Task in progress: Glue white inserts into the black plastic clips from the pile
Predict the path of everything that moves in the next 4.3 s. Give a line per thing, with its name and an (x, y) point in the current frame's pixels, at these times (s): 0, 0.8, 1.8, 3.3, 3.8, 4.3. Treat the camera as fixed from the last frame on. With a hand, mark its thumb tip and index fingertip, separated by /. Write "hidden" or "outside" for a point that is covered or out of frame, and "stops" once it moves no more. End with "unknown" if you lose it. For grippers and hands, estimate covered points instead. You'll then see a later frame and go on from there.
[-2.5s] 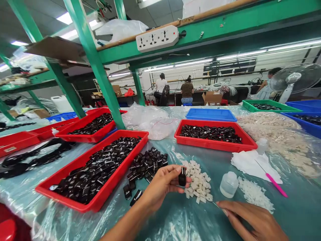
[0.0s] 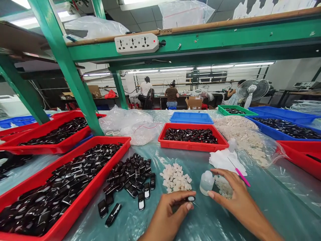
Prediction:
black plastic clip: (190, 199) (190, 204) (191, 206) (190, 211) (191, 209) (190, 208)
translucent glue squeeze bottle: (207, 183) (223, 187) (215, 196) (220, 205) stops
left hand: (192, 203)/(194, 194) (197, 216)/(190, 203) (195, 215)/(193, 205) (197, 223)/(198, 210) (197, 217)/(196, 207) (193, 214)/(194, 207)
right hand: (211, 187)/(211, 172) (229, 178)/(215, 184) (221, 182)/(210, 185) (215, 203)/(212, 196) stops

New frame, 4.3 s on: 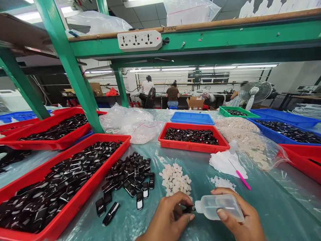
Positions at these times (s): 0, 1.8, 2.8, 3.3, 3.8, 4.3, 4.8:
translucent glue squeeze bottle: (220, 208) (222, 211) (224, 203) (225, 200) (221, 209) (221, 193) (221, 182)
left hand: (192, 215)/(193, 208) (192, 215)/(195, 209) (195, 220)/(192, 208) (196, 221)/(190, 207) (197, 223)/(191, 210) (195, 219)/(191, 206) (195, 222)/(193, 210)
right hand: (217, 206)/(213, 196) (219, 212)/(215, 200) unknown

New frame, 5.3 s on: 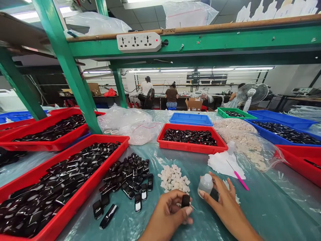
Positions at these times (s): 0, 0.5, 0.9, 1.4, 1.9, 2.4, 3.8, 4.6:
black plastic clip: (186, 202) (177, 190) (181, 194) (189, 204) (188, 207) (189, 203) (190, 204) (193, 216)
left hand: (195, 208)/(190, 203) (176, 179)/(184, 189) (176, 180)/(187, 194) (197, 208)/(202, 213) (193, 210)/(200, 205) (195, 206)/(204, 213) (197, 208)/(197, 214) (198, 223)/(201, 212)
right hand: (201, 190)/(204, 179) (197, 204)/(191, 204) (193, 203)/(186, 207) (198, 202)/(190, 196) (197, 207)/(188, 197) (195, 212)/(188, 198) (224, 196)/(221, 204) (207, 211)/(206, 217)

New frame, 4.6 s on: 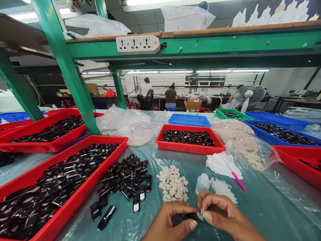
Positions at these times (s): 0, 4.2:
black plastic clip: (191, 216) (175, 198)
left hand: (196, 223)/(199, 213) (182, 207)/(173, 195)
right hand: (205, 211)/(204, 216) (199, 210)/(197, 217)

